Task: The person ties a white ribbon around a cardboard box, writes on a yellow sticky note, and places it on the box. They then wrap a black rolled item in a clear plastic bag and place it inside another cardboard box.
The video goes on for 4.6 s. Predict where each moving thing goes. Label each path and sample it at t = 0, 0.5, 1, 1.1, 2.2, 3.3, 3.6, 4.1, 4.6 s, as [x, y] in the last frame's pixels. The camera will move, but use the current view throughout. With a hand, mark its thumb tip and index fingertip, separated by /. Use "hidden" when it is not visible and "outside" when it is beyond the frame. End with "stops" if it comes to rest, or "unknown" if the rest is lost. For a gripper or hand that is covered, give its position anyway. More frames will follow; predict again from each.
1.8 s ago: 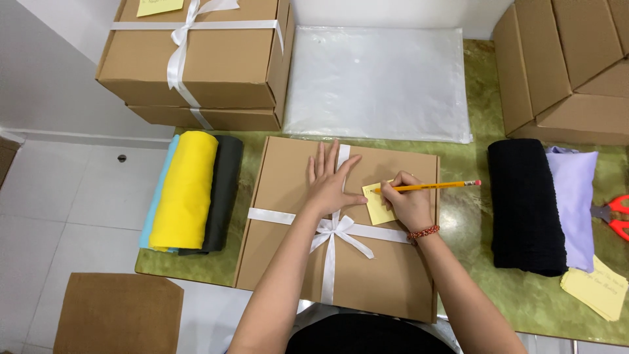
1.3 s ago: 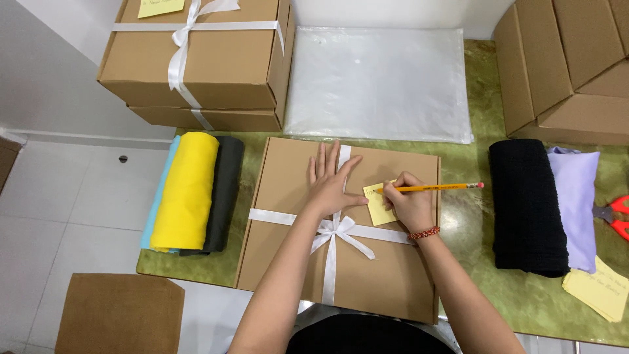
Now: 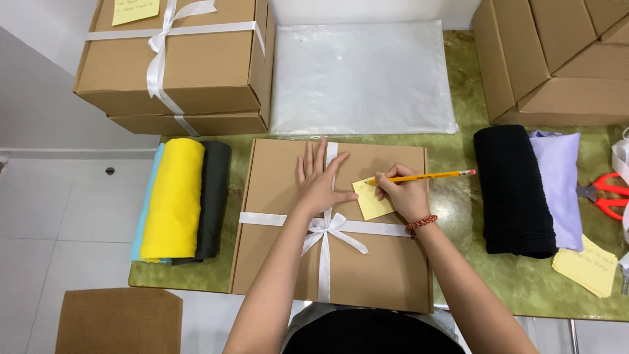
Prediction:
yellow pencil: [423, 177] [426, 177] [425, 179] [426, 179] [428, 184] [430, 182] [431, 184] stops
right hand: [375, 176]/[381, 184] [382, 179]/[387, 185] [383, 178]/[387, 184] [383, 180]/[388, 185] [385, 177]/[389, 185] [389, 175]/[393, 184] [390, 177]/[394, 184] [390, 174]/[393, 182] [394, 173]/[398, 182]

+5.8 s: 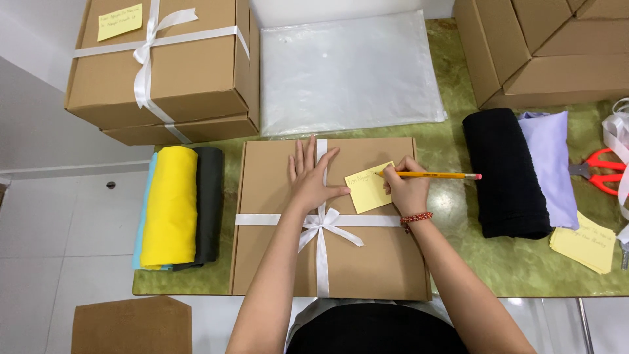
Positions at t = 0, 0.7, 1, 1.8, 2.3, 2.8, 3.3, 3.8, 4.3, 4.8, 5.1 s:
yellow pencil: [429, 175] [429, 178] [431, 176] [433, 177] [436, 180] [437, 179] [437, 180] [436, 180] [409, 193] [403, 191] [403, 189]
right hand: [388, 167]/[392, 174] [390, 165]/[393, 175] [392, 166]/[395, 174] [395, 167]/[398, 174] [397, 164]/[399, 173] [401, 167]/[402, 174] [403, 165]/[404, 171] [400, 164]/[400, 172] [367, 169]/[373, 164] [362, 180]/[370, 192] [361, 179]/[368, 191]

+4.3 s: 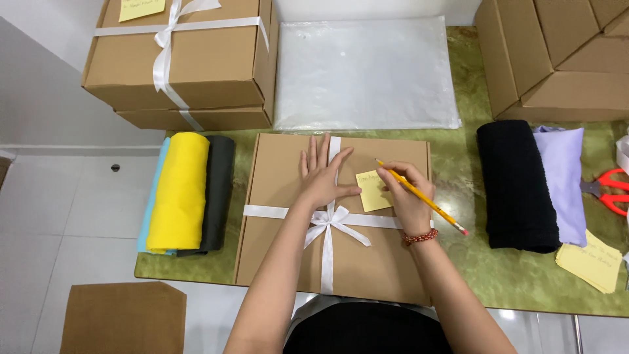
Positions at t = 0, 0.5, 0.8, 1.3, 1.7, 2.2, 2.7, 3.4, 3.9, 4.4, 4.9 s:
yellow pencil: [422, 197] [415, 194] [414, 192] [419, 191] [418, 194] [419, 170] [419, 169] [418, 171] [418, 172] [422, 170] [424, 166]
left hand: [363, 193]/[352, 147] [363, 196]/[353, 147] [363, 196]/[353, 147] [364, 196]/[353, 148] [364, 197]/[352, 148] [360, 189]/[354, 150] [361, 188]/[361, 159] stops
right hand: [380, 169]/[387, 165] [373, 180]/[380, 193] [373, 179]/[379, 192] [381, 180]/[385, 192] [381, 183]/[385, 194] [372, 156]/[373, 158] [371, 168]/[380, 177] [375, 168]/[382, 177] [376, 166]/[382, 176] stops

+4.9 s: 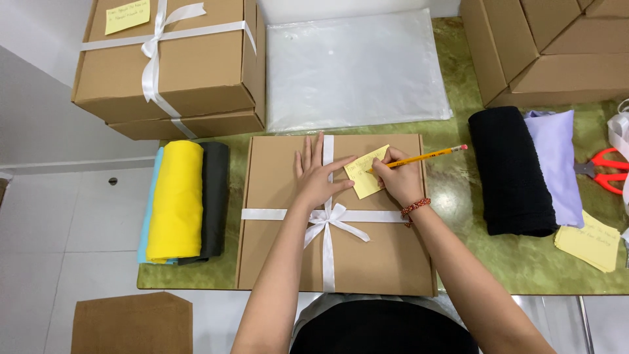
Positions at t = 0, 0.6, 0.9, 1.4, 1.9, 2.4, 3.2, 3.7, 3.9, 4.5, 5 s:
yellow pencil: [417, 158] [418, 159] [420, 160] [426, 160] [425, 164] [427, 166] [432, 161] [479, 161] [519, 164] [593, 166] [596, 167]
yellow sticky note with writing: [371, 171] [371, 171] [371, 171] [371, 171] [371, 171] [371, 171] [371, 171] [379, 172] [384, 167] [401, 176] [401, 177]
left hand: [356, 183]/[355, 156] [356, 184]/[356, 156] [356, 183]/[355, 156] [356, 183]/[355, 157] [356, 184]/[356, 157] [356, 184]/[355, 157] [356, 184]/[356, 158] [377, 179]/[364, 148] [401, 193]/[390, 155] [415, 198]/[413, 159] [410, 189]/[408, 176]
right hand: [374, 161]/[380, 169] [378, 158]/[383, 167] [379, 157]/[384, 166] [386, 158]/[390, 165] [383, 159]/[389, 167] [390, 156]/[393, 166] [392, 156]/[396, 164] [428, 160]/[429, 170] [479, 168]/[481, 164] [583, 179]/[594, 170] [541, 142]/[536, 131]

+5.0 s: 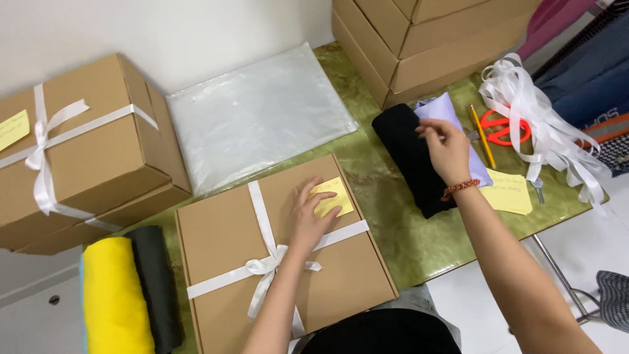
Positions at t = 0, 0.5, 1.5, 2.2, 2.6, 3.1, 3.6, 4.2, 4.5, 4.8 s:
yellow sticky note with writing: [330, 199] [318, 200] [317, 186] [322, 191] [376, 197] [452, 157] [455, 147] [335, 193] [243, 228] [234, 236]
yellow sticky note pad: hidden hidden hidden [332, 183] [381, 189] [466, 135] [479, 109] stops
left hand: [340, 208]/[334, 197] [322, 199]/[319, 200] [325, 208]/[325, 203] [326, 221]/[329, 217] [394, 221]/[399, 220] [479, 174]/[488, 171] [486, 155]/[492, 151] [326, 210]/[315, 196] [215, 239]/[203, 234] [197, 253]/[186, 250]
right hand: [428, 131]/[420, 123] [342, 203]/[344, 191] [345, 179]/[338, 178] [350, 176]/[344, 177] [397, 184]/[392, 183] [482, 142]/[482, 142] [479, 124]/[472, 131] [348, 180]/[349, 177] [250, 217]/[249, 211] [236, 220]/[236, 213]

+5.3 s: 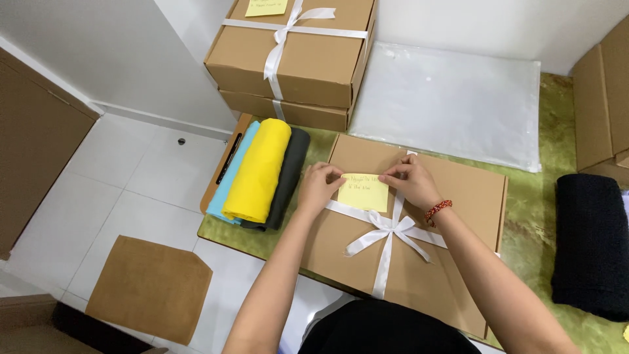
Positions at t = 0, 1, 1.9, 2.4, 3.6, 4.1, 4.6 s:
cardboard box with white ribbon: [400, 227] [400, 227] [396, 224] [410, 234] [367, 90] outside outside
left hand: [344, 181]/[341, 176] [355, 205]/[358, 183] [319, 209]/[314, 220] [329, 237]/[321, 239] [209, 144]/[240, 120] [187, 44]/[195, 44] [228, 54]/[226, 44]
right hand: [383, 179]/[384, 175] [371, 207]/[370, 183] [486, 233]/[515, 211] [490, 283]/[488, 280] [493, 142]/[485, 139] [372, 23]/[386, 48] [359, 13]/[374, 39]

